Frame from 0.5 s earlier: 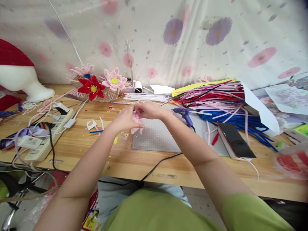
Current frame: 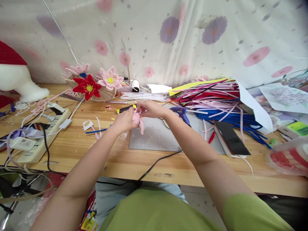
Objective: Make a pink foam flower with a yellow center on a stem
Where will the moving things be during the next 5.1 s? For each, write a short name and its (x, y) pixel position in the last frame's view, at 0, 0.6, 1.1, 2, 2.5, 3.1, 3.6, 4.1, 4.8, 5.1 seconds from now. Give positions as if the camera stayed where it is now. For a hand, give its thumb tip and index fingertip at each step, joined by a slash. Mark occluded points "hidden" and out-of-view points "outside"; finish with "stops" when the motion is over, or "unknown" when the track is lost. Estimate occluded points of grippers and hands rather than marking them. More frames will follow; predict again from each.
pink and white flower on a wire stem: (138, 120) (139, 119) (139, 120) (142, 128) (143, 119) (142, 117) (137, 112) (123, 106) (128, 107) (127, 107)
left hand: (138, 126)/(136, 111) (143, 124)/(143, 119) (134, 105)/(149, 116) unknown
right hand: (143, 115)/(142, 112) (143, 117)/(147, 108) (147, 116)/(149, 108) (147, 124)/(149, 115) (145, 115)/(146, 107) (145, 114)/(147, 104) (142, 112)/(147, 102) (130, 111)/(139, 109) (136, 112)/(138, 112) (157, 115)/(155, 116)

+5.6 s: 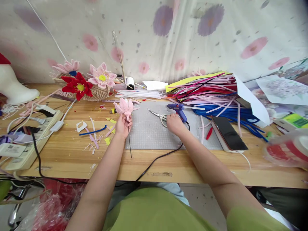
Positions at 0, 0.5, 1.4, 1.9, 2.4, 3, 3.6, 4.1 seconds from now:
pink and white flower on a wire stem: (125, 108) (126, 108) (128, 111) (129, 111) (132, 111) (135, 110) (132, 108) (126, 106)
white-handled scissors: (162, 117) (153, 118) (147, 118) (148, 118) (149, 117) (148, 116) (157, 109) (154, 116)
left hand: (124, 113)/(129, 113) (127, 114)/(131, 114) (131, 115)/(134, 117) (133, 116)/(135, 116) (133, 116)/(135, 116) (137, 118)/(140, 118) (132, 114)/(135, 116) (126, 111)/(131, 111)
right hand: (170, 120)/(168, 119) (154, 121)/(158, 116) (147, 120)/(153, 117) (149, 120)/(154, 116) (151, 120)/(154, 116) (150, 118)/(152, 114) (157, 113)/(161, 112) (151, 116)/(153, 114)

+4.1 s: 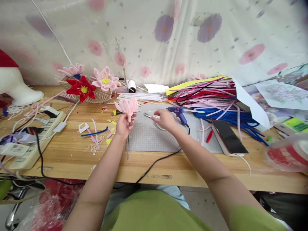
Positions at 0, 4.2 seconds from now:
pink and white flower on a wire stem: (128, 108) (132, 119)
white-handled scissors: (155, 119) (168, 120)
right hand: (151, 119)/(154, 116) (143, 104)/(142, 109)

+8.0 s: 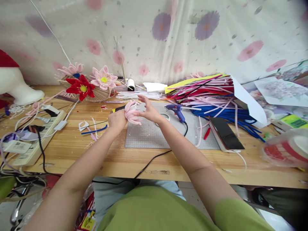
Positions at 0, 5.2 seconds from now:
right hand: (133, 115)/(136, 95) (135, 116)/(135, 111)

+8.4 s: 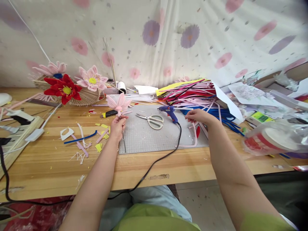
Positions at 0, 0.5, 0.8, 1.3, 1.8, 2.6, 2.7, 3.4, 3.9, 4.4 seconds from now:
pink and white flower on a wire stem: (118, 105) (121, 105) (122, 106) (121, 107) (116, 110) (118, 109) (118, 109) (114, 111) (107, 109) (108, 108)
long pink pipe cleaner: hidden hidden hidden (188, 95) (150, 134) (148, 138) (148, 138) (159, 137) (189, 93) hidden
left hand: (127, 118)/(124, 117) (124, 114)/(125, 118) (126, 115)/(128, 118) (128, 117)/(128, 113) (126, 118)/(126, 114) (125, 115)/(127, 113) (125, 115)/(127, 114) (123, 116)/(125, 116) (119, 115)/(119, 115) (118, 115)/(118, 116)
right hand: (183, 118)/(186, 120) (184, 106)/(183, 105) (184, 105)/(182, 104) (170, 82)/(167, 82) (128, 120)/(129, 120) (126, 120)/(126, 122) (126, 121)/(126, 122) (134, 118)/(137, 118) (175, 90)/(177, 92) (180, 103)/(179, 104)

